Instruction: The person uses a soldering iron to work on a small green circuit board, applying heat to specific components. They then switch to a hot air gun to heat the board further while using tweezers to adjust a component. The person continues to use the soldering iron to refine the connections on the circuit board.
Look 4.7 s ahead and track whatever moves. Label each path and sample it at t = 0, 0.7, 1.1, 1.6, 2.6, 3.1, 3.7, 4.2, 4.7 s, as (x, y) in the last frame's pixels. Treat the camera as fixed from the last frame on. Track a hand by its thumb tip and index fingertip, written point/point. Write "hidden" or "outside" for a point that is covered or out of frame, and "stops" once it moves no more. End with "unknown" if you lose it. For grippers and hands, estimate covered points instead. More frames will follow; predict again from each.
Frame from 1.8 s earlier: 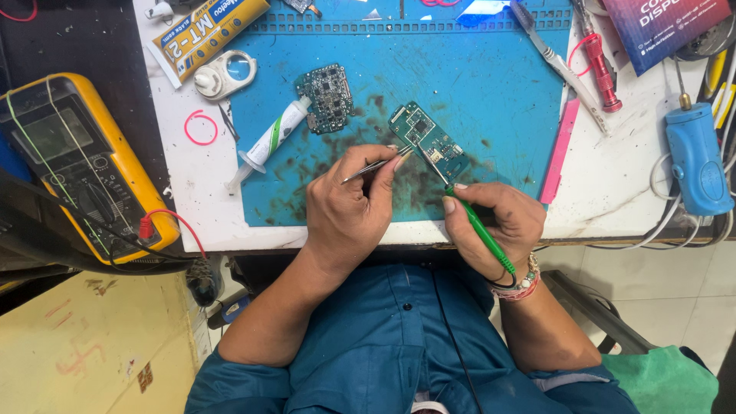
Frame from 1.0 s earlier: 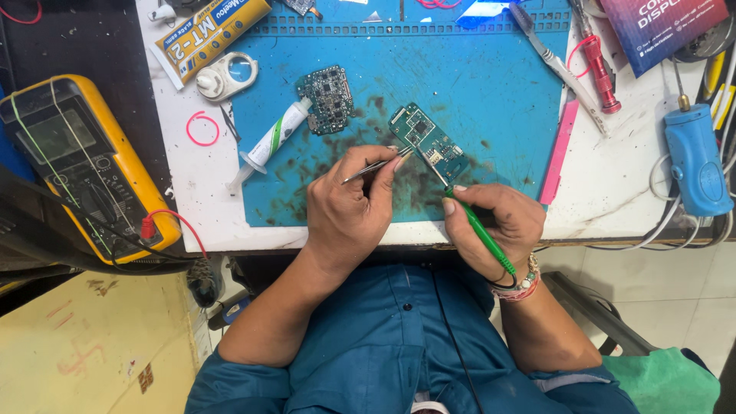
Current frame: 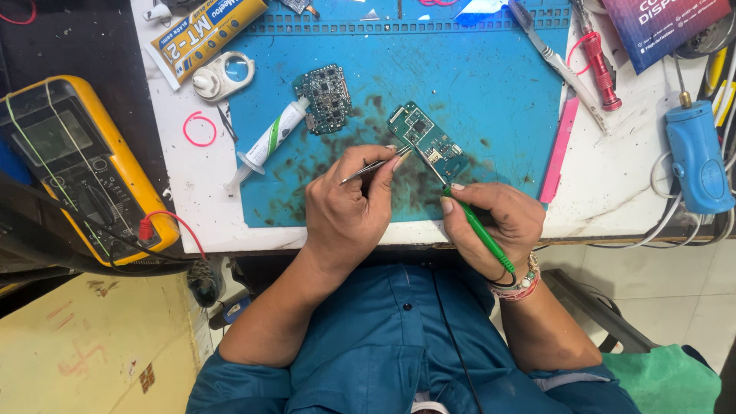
green-handled soldering iron: (466, 209) (466, 210) (465, 209) (466, 210) (466, 210) (466, 209) (468, 182) (471, 214) (472, 205)
right hand: (450, 198)/(456, 188) (450, 198)/(459, 188) (448, 199)/(458, 189) (450, 198)/(459, 189) (449, 199)/(460, 191) (450, 200)/(458, 188) (439, 194)/(469, 159) (444, 208)/(460, 181) (463, 198)/(469, 180)

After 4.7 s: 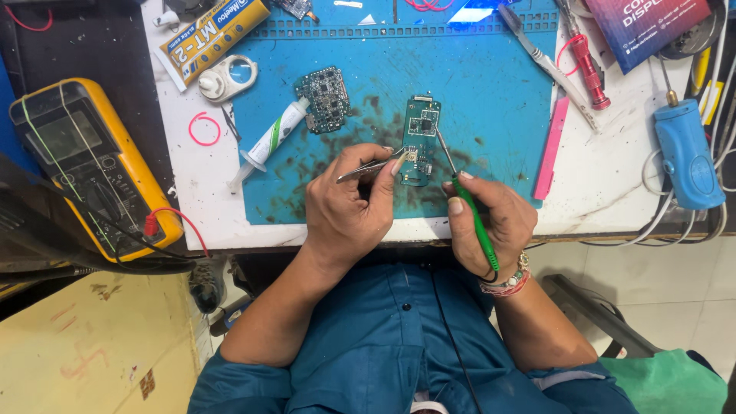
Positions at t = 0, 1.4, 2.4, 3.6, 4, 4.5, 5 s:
metal tweezers: (370, 167) (339, 157) hidden hidden hidden hidden hidden
right hand: (459, 195)/(465, 177) (453, 194)/(470, 177) (452, 198)/(462, 191) (446, 199)/(452, 191) stops

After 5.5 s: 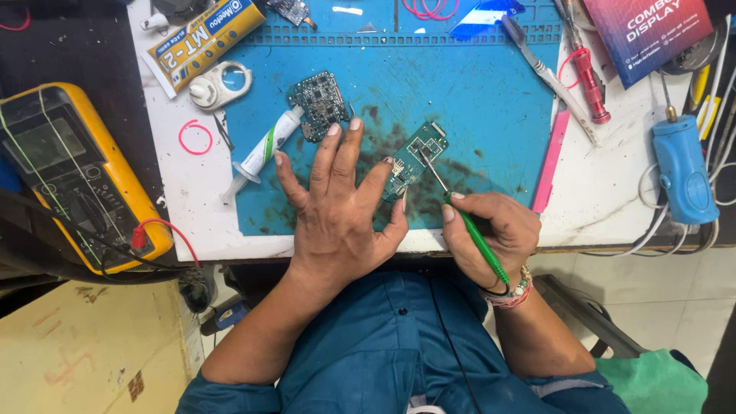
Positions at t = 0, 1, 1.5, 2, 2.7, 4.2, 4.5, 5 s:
green-handled soldering iron: (465, 217) (465, 218) (464, 218) (485, 210) (530, 206) (487, 229) (479, 241) (475, 238)
left hand: (401, 204)/(385, 166) (402, 204)/(385, 165) (402, 203)/(385, 164) (402, 202)/(383, 162) (399, 177)/(443, 141) (418, 202)/(408, 148) (418, 206)/(404, 168) (417, 208)/(412, 178)
right hand: (449, 206)/(458, 199) (449, 205)/(458, 198) (448, 206)/(456, 198) (464, 201)/(467, 185) (531, 231)/(542, 181) (473, 220)/(483, 207) (460, 223)/(472, 219) (455, 220)/(467, 217)

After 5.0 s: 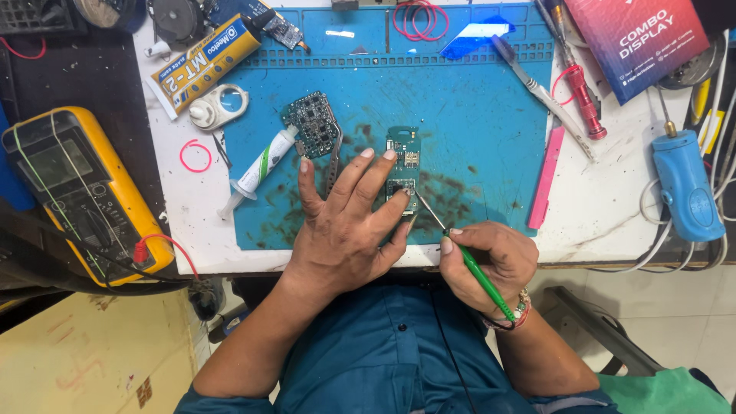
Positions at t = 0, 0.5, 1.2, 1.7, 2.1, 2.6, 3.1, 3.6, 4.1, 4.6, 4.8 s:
green-handled soldering iron: (466, 255) (463, 253) (467, 251) (467, 251) (473, 251) (474, 249) (475, 247) stops

